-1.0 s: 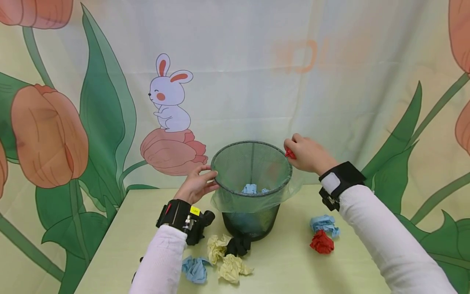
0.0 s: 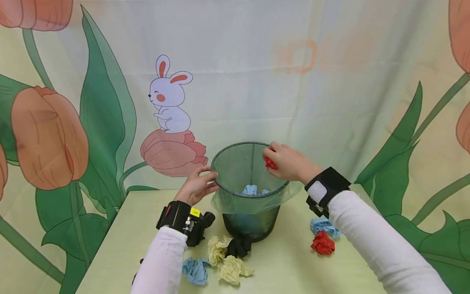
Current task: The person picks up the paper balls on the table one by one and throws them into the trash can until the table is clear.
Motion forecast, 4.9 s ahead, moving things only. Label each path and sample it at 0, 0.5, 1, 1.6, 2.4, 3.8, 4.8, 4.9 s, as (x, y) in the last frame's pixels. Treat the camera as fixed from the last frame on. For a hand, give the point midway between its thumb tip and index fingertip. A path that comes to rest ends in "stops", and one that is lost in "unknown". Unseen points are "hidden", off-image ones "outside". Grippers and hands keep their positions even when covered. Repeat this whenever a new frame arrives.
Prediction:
right hand: (259, 162) (254, 161) (255, 160) (274, 155) (296, 167) (298, 216) (297, 236) (297, 237)

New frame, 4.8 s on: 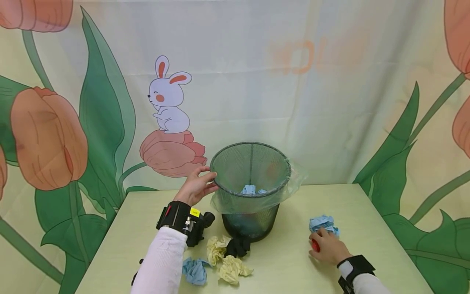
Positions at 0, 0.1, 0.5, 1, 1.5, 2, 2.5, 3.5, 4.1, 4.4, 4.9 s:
red crumpled paper ball: (316, 244) (316, 245) (314, 246) (312, 246) (314, 235) (316, 219) (317, 203) (319, 175) (313, 161) (308, 154) (299, 150)
right hand: (296, 235) (296, 236) (297, 240) (297, 237) (300, 226) (302, 213) (303, 199) (306, 175) (300, 162) (296, 156) (288, 152)

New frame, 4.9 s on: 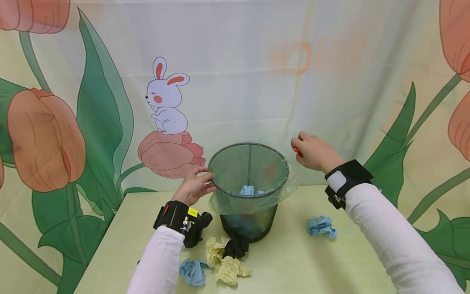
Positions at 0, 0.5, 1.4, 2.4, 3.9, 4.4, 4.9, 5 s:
red crumpled paper ball: (297, 150) (285, 152) (266, 163) (252, 221) stops
right hand: (286, 152) (274, 154) (253, 162) (256, 162) (294, 177) (295, 194) (299, 210) (299, 214)

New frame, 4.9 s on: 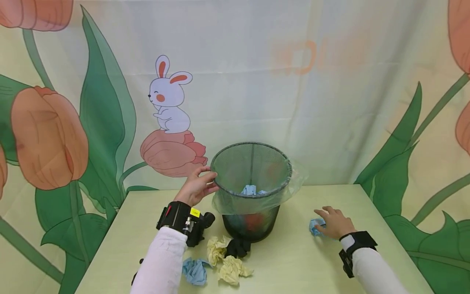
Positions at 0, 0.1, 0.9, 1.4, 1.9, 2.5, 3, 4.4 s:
blue crumpled paper ball: (317, 226) (317, 226) (315, 241) (313, 243) (313, 243) (315, 227) (315, 214) (323, 171)
right hand: (301, 211) (302, 215) (296, 231) (297, 233) (299, 233) (301, 218) (301, 206) (308, 169)

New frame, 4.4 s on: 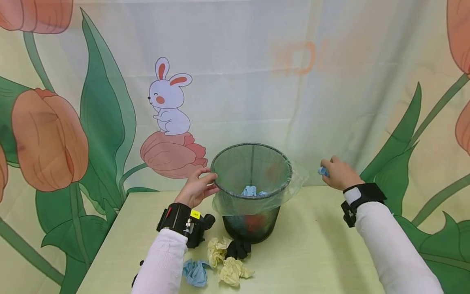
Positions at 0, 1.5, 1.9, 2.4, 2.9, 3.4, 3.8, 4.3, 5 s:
blue crumpled paper ball: (323, 171) (301, 150) (289, 150) (273, 157) (265, 163) (269, 182) hidden hidden hidden
right hand: (308, 169) (286, 150) (276, 150) (261, 156) (252, 161) (250, 162) (255, 158) (267, 161) (276, 161)

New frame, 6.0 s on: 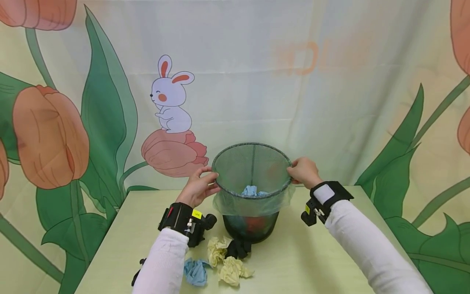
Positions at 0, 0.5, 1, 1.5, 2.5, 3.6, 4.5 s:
left hand: (213, 169) (212, 169) (212, 171) (207, 180) (222, 218) (241, 259) (241, 269)

